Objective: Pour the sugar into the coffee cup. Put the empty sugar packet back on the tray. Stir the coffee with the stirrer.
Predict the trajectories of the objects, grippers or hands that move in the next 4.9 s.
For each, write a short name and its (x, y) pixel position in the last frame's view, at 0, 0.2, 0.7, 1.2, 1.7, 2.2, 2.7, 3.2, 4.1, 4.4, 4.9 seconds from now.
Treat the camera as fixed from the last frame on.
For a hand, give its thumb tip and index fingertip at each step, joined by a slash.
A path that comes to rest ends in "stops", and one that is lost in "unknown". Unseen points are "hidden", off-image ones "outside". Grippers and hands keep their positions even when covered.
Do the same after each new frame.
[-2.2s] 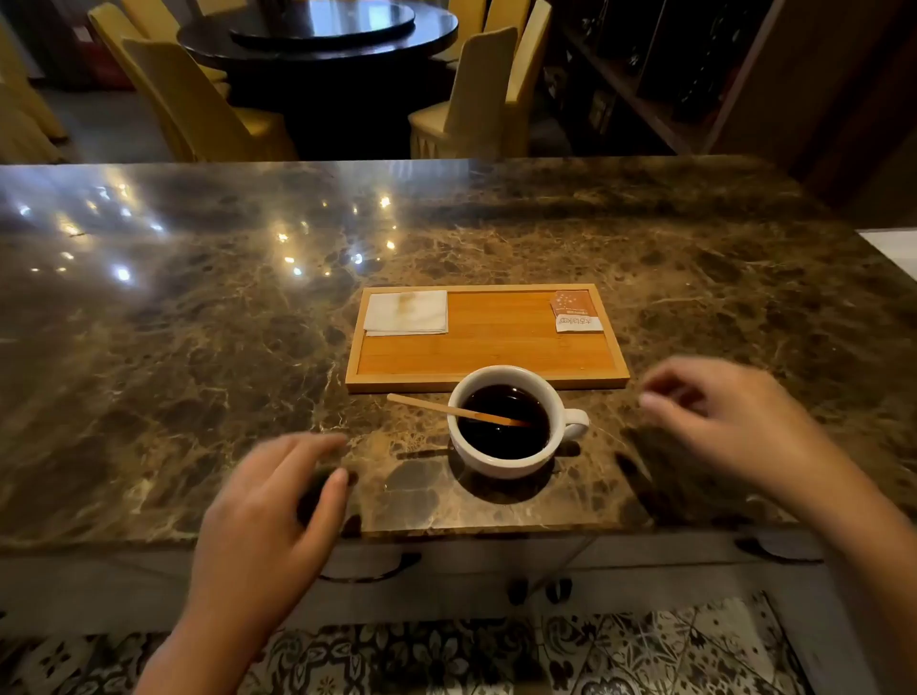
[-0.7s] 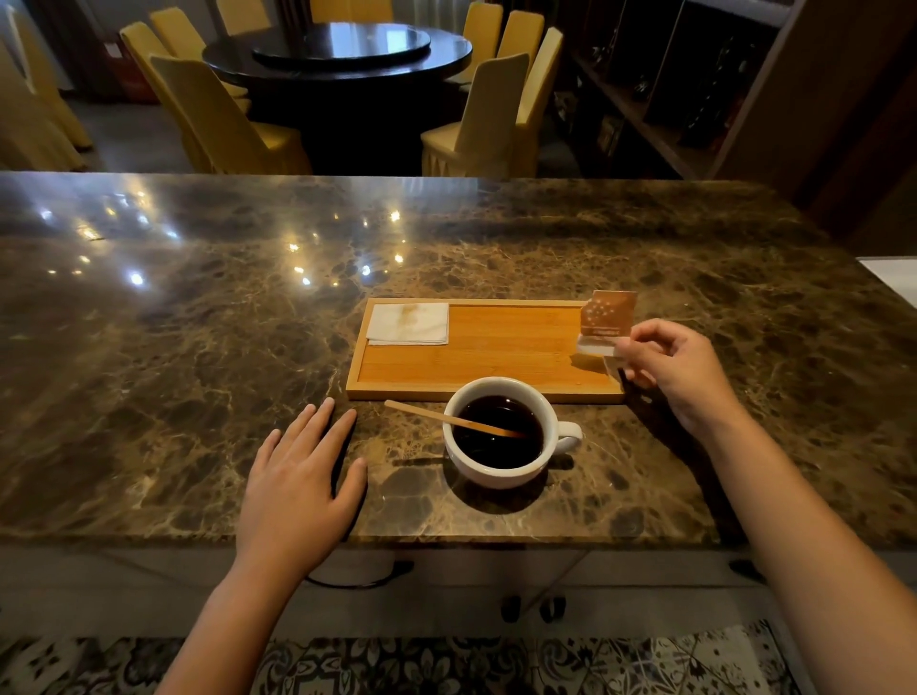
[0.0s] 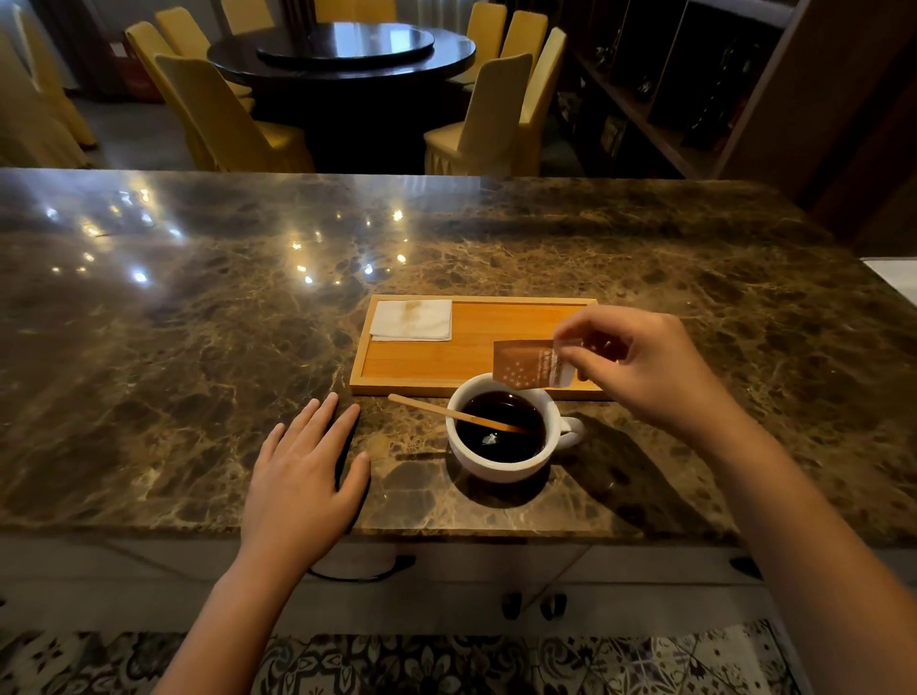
brown and white sugar packet: (532, 364) (525, 370) (528, 371) (578, 312) (576, 335) (568, 323) stops
wooden stirrer: (458, 414) (458, 414) (458, 414) (458, 414) (458, 414) (458, 414) (458, 414) (401, 394) (543, 396) (558, 380) (533, 410)
right hand: (560, 350)/(548, 341) (555, 353)/(540, 344) (559, 352)/(544, 345) (596, 333)/(598, 327) (587, 341)/(592, 319) (566, 347)/(557, 323) (517, 344)/(508, 326) (404, 399)/(397, 387) (552, 380)/(550, 376) (569, 368)/(567, 368) (548, 392)/(544, 393)

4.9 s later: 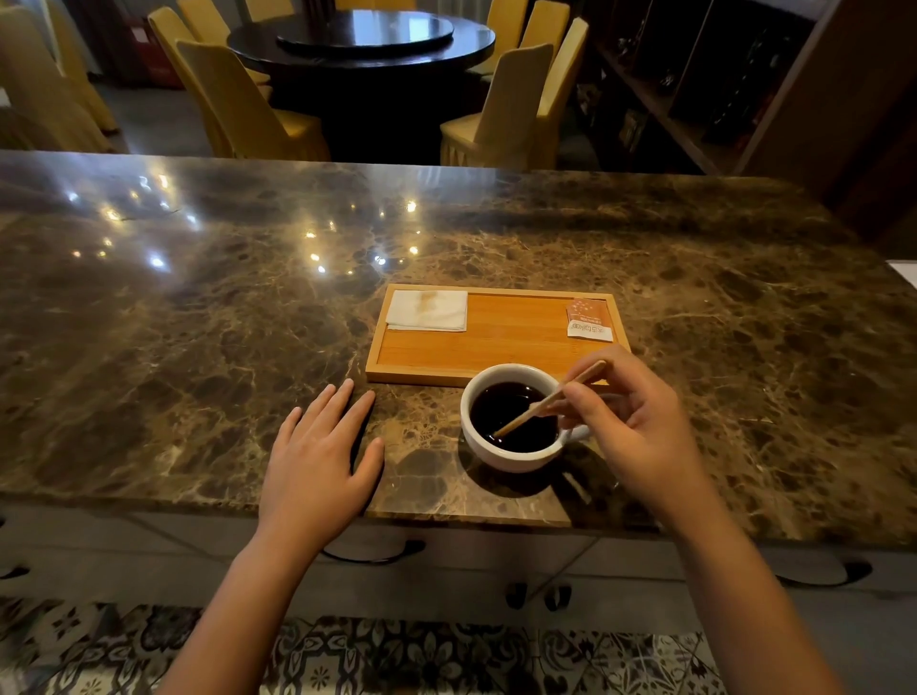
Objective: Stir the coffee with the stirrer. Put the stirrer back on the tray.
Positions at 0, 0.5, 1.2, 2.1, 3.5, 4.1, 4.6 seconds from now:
wooden stirrer: (547, 401) (588, 398) (573, 390) (585, 387) (428, 291) (417, 347) (419, 342)
right hand: (564, 384)/(559, 385) (600, 391)/(588, 389) (581, 389)/(579, 385) (589, 376)/(585, 379) (437, 271)/(437, 264) (422, 330)/(409, 315) (541, 359)/(533, 326)

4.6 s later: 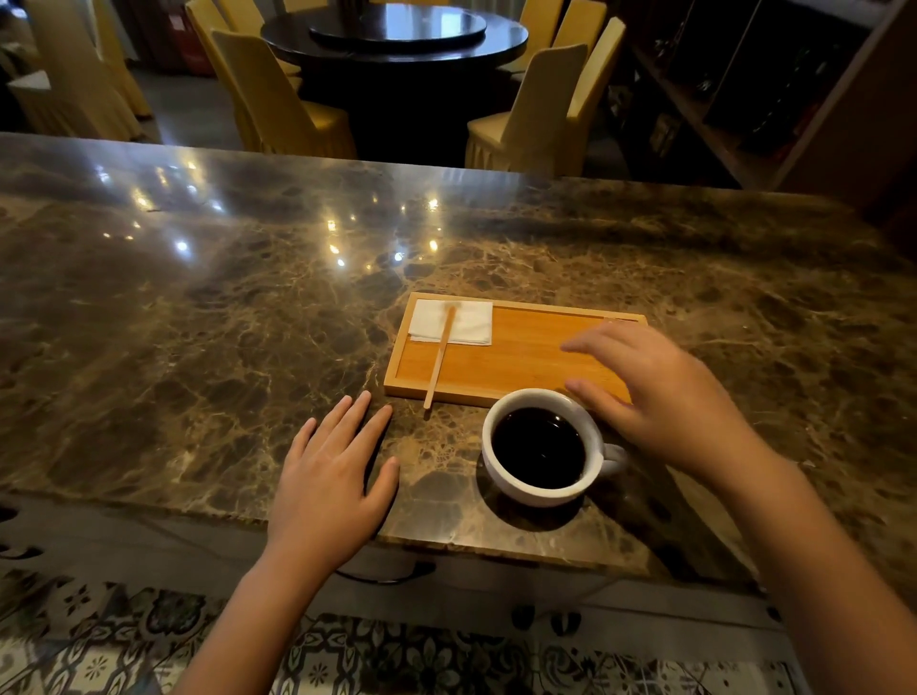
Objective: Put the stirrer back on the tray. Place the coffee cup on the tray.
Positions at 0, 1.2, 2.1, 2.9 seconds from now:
white coffee cup: (542, 447) (549, 392) (546, 324) (551, 325)
right hand: (571, 388)/(563, 352) (615, 391)/(606, 415) (601, 323)/(590, 346) (609, 319)/(612, 316)

